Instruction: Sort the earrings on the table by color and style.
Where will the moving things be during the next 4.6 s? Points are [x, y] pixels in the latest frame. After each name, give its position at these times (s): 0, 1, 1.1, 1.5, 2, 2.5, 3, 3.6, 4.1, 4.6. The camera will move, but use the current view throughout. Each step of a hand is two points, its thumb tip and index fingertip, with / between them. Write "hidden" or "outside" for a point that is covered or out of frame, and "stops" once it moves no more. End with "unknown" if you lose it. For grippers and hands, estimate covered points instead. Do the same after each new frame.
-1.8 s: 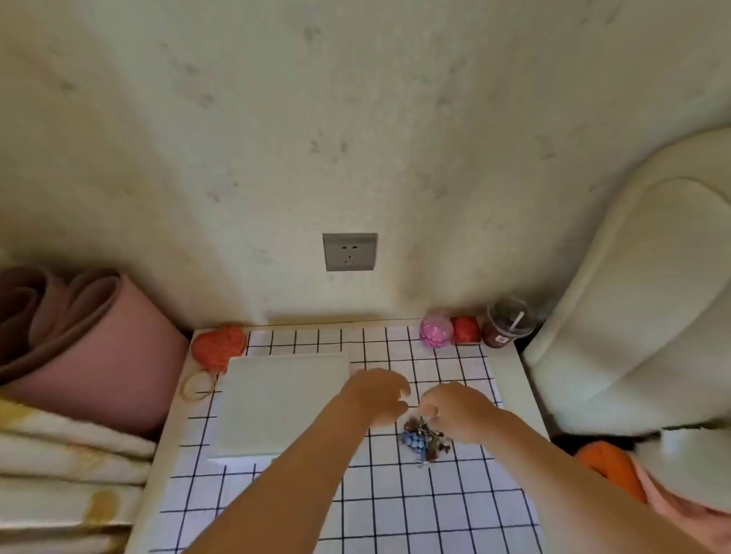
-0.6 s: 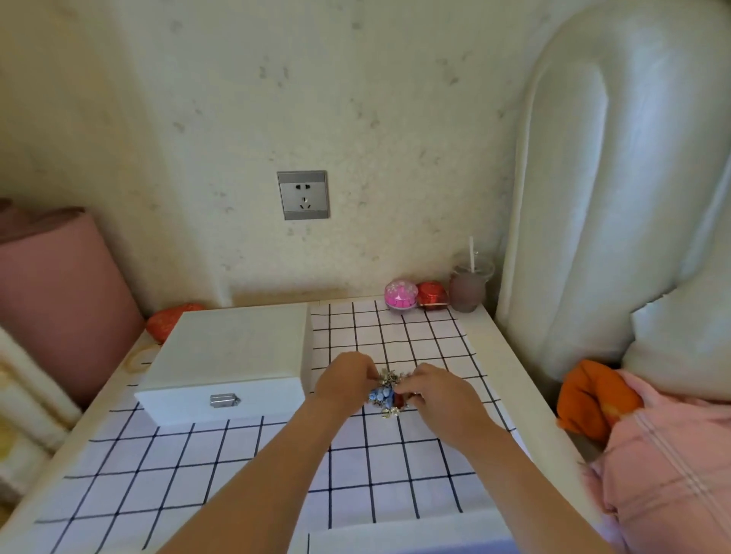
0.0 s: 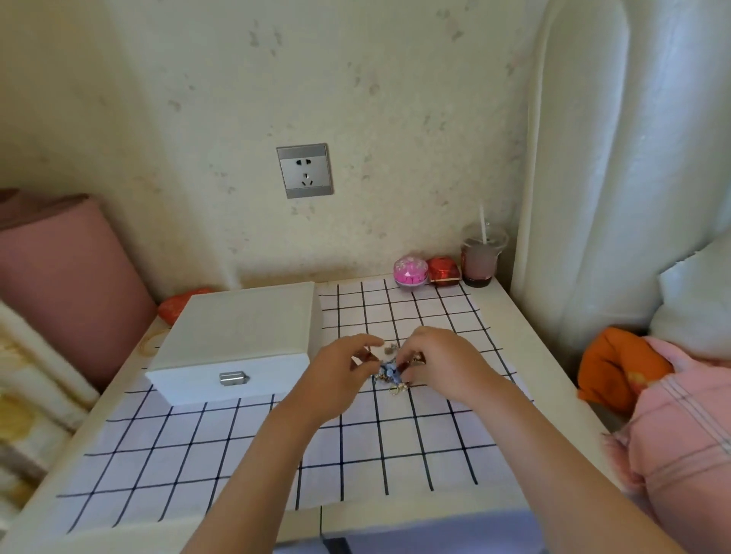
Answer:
orange rosebud earring: hidden [260, 428] [258, 441] [262, 439] [206, 441] [191, 440] stops
dark red rosebud earring: hidden [292, 431] [285, 437] [280, 436] [231, 432] [206, 434] stops
blue flower earring: [386, 372] [386, 372] [386, 372] [386, 372] [386, 372] [386, 372] hidden hidden hidden [376, 432]
blue flower earring: [394, 375] [394, 375] [394, 375] [394, 375] [394, 375] [394, 375] hidden hidden [400, 367] [399, 355]
left hand: [378, 360]/[387, 347] [267, 432]/[273, 423] [256, 423]/[268, 406] [259, 433]/[280, 420] [199, 438]/[216, 421] [190, 438]/[202, 422] [308, 400]/[317, 385] [378, 368]/[382, 366] [378, 339]/[380, 336] [378, 412]/[378, 409]
right hand: [399, 373]/[394, 361] [288, 417]/[287, 426] [280, 422]/[281, 432] [277, 440]/[276, 414] [223, 437]/[226, 423] [200, 442]/[205, 420] [331, 381]/[323, 377] [384, 369]/[393, 361] [403, 373]/[398, 365] [402, 351]/[395, 349]

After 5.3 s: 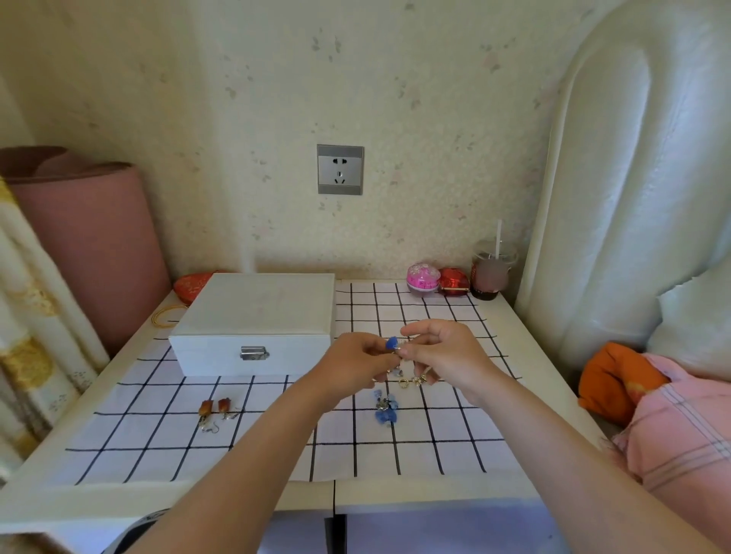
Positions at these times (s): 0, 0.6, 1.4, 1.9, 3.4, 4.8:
blue flower earring: [386, 411] [381, 417] [335, 411] [325, 411] hidden [283, 409]
blue flower earring: [393, 346] [325, 425] [290, 427] [284, 420] hidden [272, 409]
left hand: [401, 354]/[400, 353] [322, 405]/[322, 412] [294, 430]/[299, 416] [292, 428]/[296, 412] [329, 386]/[337, 379] [410, 382]/[412, 379]
right hand: [398, 351]/[400, 333] [375, 409]/[367, 400] [343, 417]/[325, 405] [338, 391]/[324, 377] [362, 374]/[349, 358] [421, 365]/[418, 372]

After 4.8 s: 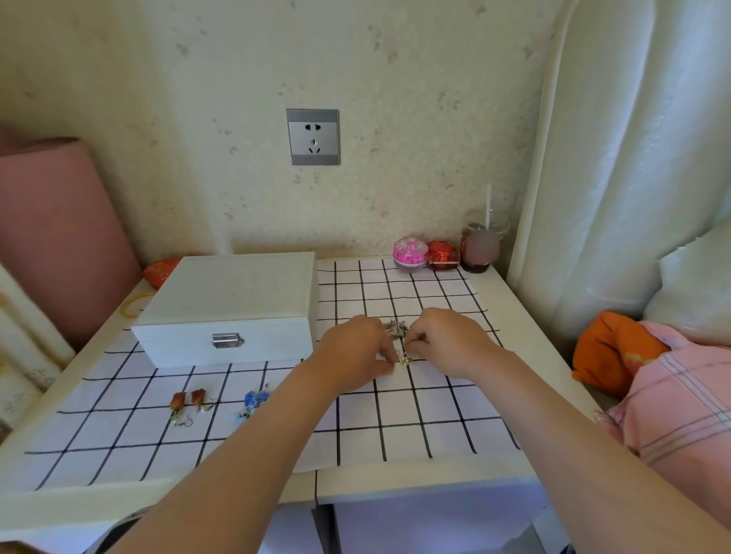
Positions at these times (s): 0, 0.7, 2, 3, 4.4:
gold hoop earring: hidden [375, 376] [343, 416] [352, 418] [352, 418]
left hand: [396, 363]/[399, 360] [374, 375]/[380, 374] [343, 415]/[347, 406] [367, 337]/[379, 327] [377, 298]/[383, 280]
right hand: [408, 344]/[405, 351] [417, 315]/[408, 323] [364, 419]/[357, 410] [406, 324]/[391, 319] [377, 294]/[380, 279]

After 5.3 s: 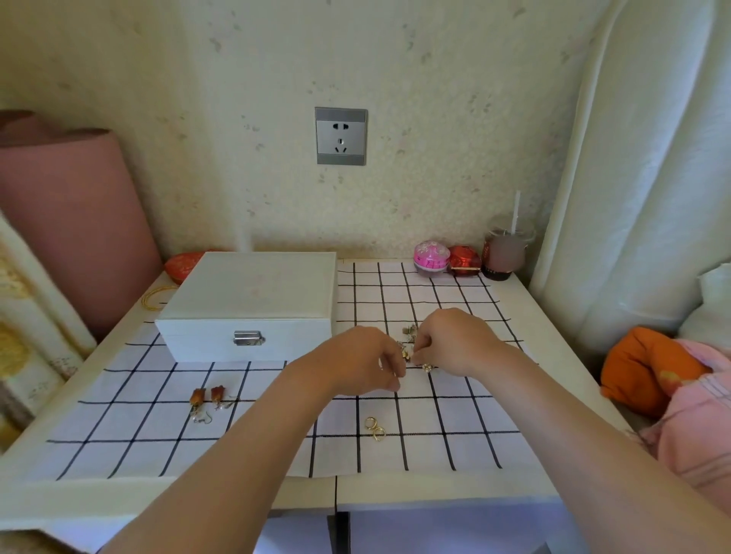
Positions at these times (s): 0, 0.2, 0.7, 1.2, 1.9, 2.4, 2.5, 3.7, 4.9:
silver butterfly earring: hidden hidden [423, 402] [421, 417] stops
left hand: [402, 384]/[404, 375] [408, 400]/[417, 394] [427, 401]/[431, 394] [429, 372]/[429, 364] [417, 343]/[426, 332] [445, 303]/[445, 300] [440, 307]/[435, 307] [410, 386]/[412, 385] [392, 381]/[397, 378]
right hand: [411, 355]/[415, 355] [417, 340]/[422, 344] [470, 404]/[463, 402] [464, 368]/[453, 364] [437, 342]/[438, 347] [439, 292]/[438, 293] [436, 295]/[434, 298] [446, 343]/[442, 338] [428, 338]/[423, 335]

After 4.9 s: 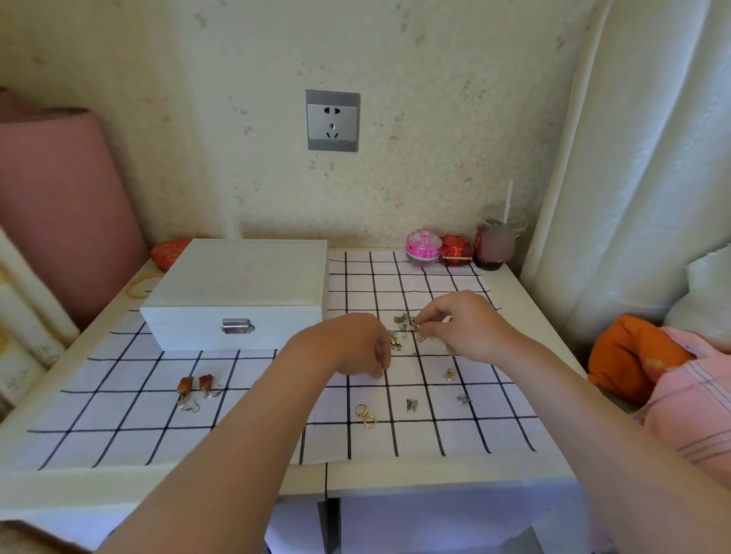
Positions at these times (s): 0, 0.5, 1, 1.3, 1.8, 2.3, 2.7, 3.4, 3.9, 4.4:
left hand: [383, 369]/[388, 366] [379, 374]/[384, 372] [380, 376]/[383, 372] [384, 362]/[392, 349] [397, 322]/[408, 321] [406, 297]/[404, 295] [378, 281]/[384, 287] [408, 298]/[402, 311] [445, 276]/[442, 291] [432, 303]/[433, 305]
right hand: [420, 326]/[414, 324] [399, 374]/[391, 366] [389, 368]/[387, 365] [440, 326]/[431, 324] [412, 350]/[410, 352] [402, 288]/[405, 306] [387, 346]/[381, 341] [471, 345]/[469, 350] [433, 296]/[435, 291] [453, 315]/[451, 317]

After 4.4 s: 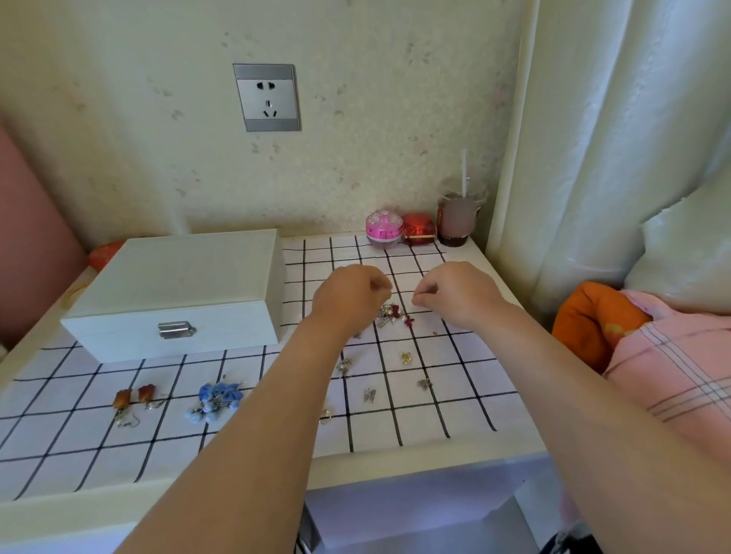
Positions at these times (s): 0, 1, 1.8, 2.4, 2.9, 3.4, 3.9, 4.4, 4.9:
small red bead earring: [394, 311] [383, 278] [314, 355] [246, 432] [246, 415] [246, 398] hidden hidden hidden
small red bead earring: [409, 322] hidden hidden [258, 401] [244, 410] [254, 387] hidden hidden hidden
left hand: [389, 286]/[391, 288] [380, 272]/[379, 272] [321, 366]/[321, 351] [251, 434]/[262, 402] [219, 420]/[230, 411] [270, 367]/[278, 352] [366, 322]/[375, 311] [362, 318]/[374, 309] [384, 286]/[378, 278]
right hand: [413, 297]/[412, 299] [396, 320]/[400, 313] [336, 321]/[326, 305] [266, 389]/[247, 395] [245, 413]/[245, 401] [289, 356]/[277, 337] [395, 315]/[379, 310] [378, 326]/[370, 323] [371, 269]/[373, 277]

